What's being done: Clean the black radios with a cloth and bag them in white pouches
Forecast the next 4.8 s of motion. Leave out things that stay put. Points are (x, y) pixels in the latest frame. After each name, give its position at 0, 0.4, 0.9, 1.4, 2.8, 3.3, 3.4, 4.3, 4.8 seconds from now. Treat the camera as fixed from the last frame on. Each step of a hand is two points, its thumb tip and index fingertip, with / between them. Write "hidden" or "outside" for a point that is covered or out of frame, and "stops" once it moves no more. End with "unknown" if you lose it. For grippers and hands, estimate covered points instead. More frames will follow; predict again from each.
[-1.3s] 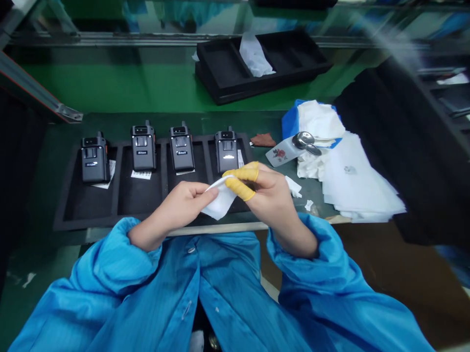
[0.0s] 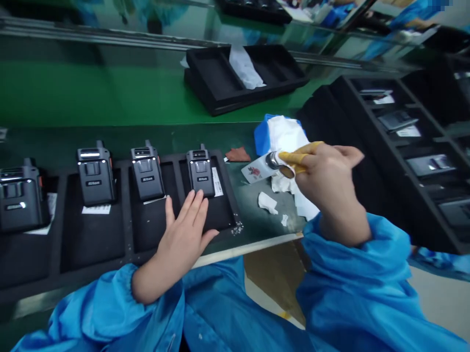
white cleaning cloth: (273, 158) (199, 156) (192, 154) (289, 150) (204, 157) (210, 149) (197, 148) (137, 152) (160, 165)
left hand: (210, 223)/(205, 200) (211, 224)/(205, 201) (210, 221)/(205, 202) (209, 224)/(206, 200) (209, 224)/(205, 201) (207, 224)/(204, 202) (198, 227)/(195, 205) (159, 222)/(155, 202) (160, 225)/(156, 203)
right hand: (286, 158)/(275, 160) (209, 156)/(198, 160) (203, 156)/(198, 164) (309, 154)/(287, 158) (215, 159)/(209, 168) (220, 152)/(217, 162) (210, 151)/(204, 158) (143, 151)/(149, 161) (166, 166)/(168, 173)

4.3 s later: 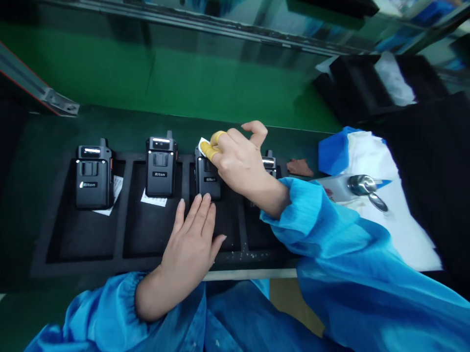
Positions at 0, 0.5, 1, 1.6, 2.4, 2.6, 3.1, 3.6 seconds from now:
white cleaning cloth: (203, 147) (226, 165) (231, 172) (153, 143) (175, 141) (181, 153) (176, 173) (93, 149)
left hand: (221, 229)/(214, 204) (220, 231)/(215, 205) (221, 231)/(216, 206) (170, 219)/(166, 196) (170, 217)/(166, 196) (170, 218)/(165, 196) (172, 220)/(166, 197) (109, 226)/(101, 209)
right hand: (214, 148)/(211, 157) (238, 169)/(230, 175) (245, 178)/(240, 186) (159, 139)/(164, 154) (182, 139)/(186, 150) (192, 156)/(191, 162) (184, 174)/(188, 179) (94, 145)/(113, 156)

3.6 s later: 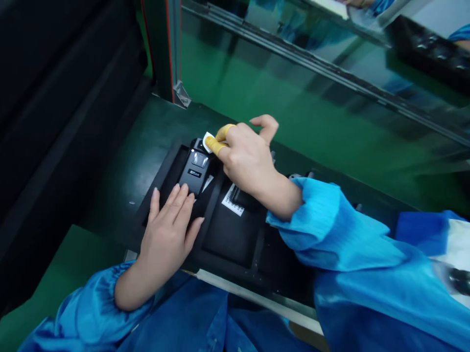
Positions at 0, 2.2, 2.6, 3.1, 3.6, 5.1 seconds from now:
white cleaning cloth: (208, 142) hidden (375, 283) stops
black radio: (196, 168) (210, 161) (206, 154) stops
black radio: (242, 194) (242, 194) (242, 194) (242, 194) (242, 194) (272, 180)
black radio: (292, 196) (292, 196) (292, 196) (292, 196) (292, 196) (311, 200)
black radio: (355, 222) (355, 222) (349, 231) (369, 228) (364, 225) (364, 225)
left hand: (197, 215)/(195, 197) (207, 175)/(197, 163) (186, 152)/(200, 161) (186, 157)/(185, 152) unknown
right hand: (217, 139)/(212, 151) (377, 280)/(389, 255) (330, 248)/(370, 236) (373, 251)/(357, 236) (349, 257)/(345, 237) (296, 227)/(298, 210)

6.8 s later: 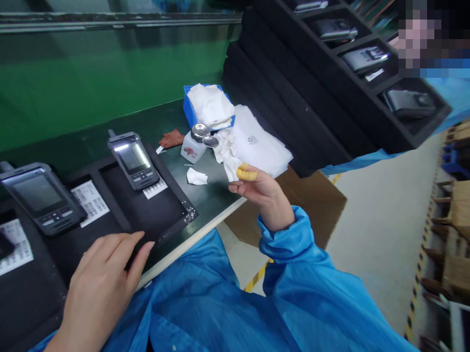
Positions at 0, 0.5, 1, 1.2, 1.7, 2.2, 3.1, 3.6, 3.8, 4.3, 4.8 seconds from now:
white cleaning cloth: (196, 176) (197, 177) (202, 175) (200, 180) (209, 130) (154, 133) (140, 182) (151, 180) (120, 154) (152, 179) (134, 175)
crumpled white cloth: (232, 168) hidden hidden hidden (198, 181) (198, 181) hidden hidden hidden hidden hidden
left hand: (150, 248)/(146, 236) (159, 240)/(155, 234) (157, 238)/(152, 233) (164, 225)/(159, 212) (170, 215)/(157, 196) (169, 214)/(161, 197) (170, 215)/(164, 200) (169, 215)/(164, 200) (169, 214)/(163, 200) (166, 217)/(162, 206) (103, 256)/(104, 243)
right hand: (234, 174)/(233, 170) (210, 179)/(206, 172) (204, 180)/(202, 175) (210, 180)/(206, 173) (220, 135)/(211, 128) (169, 133)/(153, 128) (140, 169)/(147, 179) (156, 173)/(159, 184) (130, 154)/(134, 166) (161, 177)/(157, 183) (143, 170)/(143, 178)

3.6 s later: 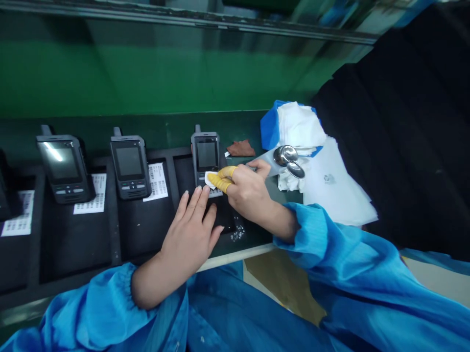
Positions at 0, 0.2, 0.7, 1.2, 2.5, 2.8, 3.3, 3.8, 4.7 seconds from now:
white cleaning cloth: (210, 179) (194, 145) (211, 180) (194, 171) (117, 150) (139, 171) (133, 161) (58, 155) (52, 150)
left hand: (218, 222)/(215, 204) (218, 222)/(214, 204) (216, 224)/(212, 209) (156, 236)/(158, 223) (141, 225)/(144, 209) (141, 226)/(143, 208) (143, 226)/(146, 210) (83, 227)/(88, 207) (79, 228)/(93, 210)
right hand: (220, 176)/(214, 185) (205, 149)/(200, 160) (224, 182)/(214, 185) (209, 168)/(202, 174) (134, 147)/(140, 155) (158, 174)/(153, 178) (152, 164)/(146, 166) (79, 153)/(85, 161) (74, 150)/(87, 157)

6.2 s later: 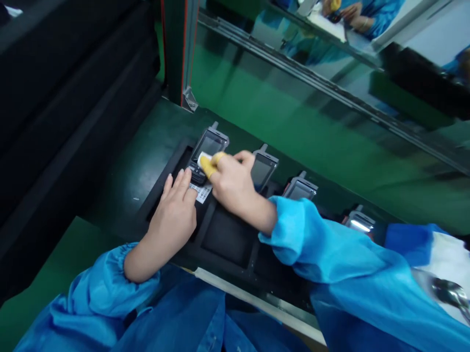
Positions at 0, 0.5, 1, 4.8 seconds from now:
white cleaning cloth: (203, 160) (199, 144) (203, 170) hidden
black radio: (359, 224) (359, 224) (359, 224) (356, 235)
left hand: (186, 199)/(196, 197) (190, 199)/(198, 196) (190, 200)/(198, 197) (411, 306)/(337, 261)
right hand: (213, 163)/(206, 168) (205, 151)/(202, 160) (214, 177)/(205, 178) (406, 213)/(394, 208)

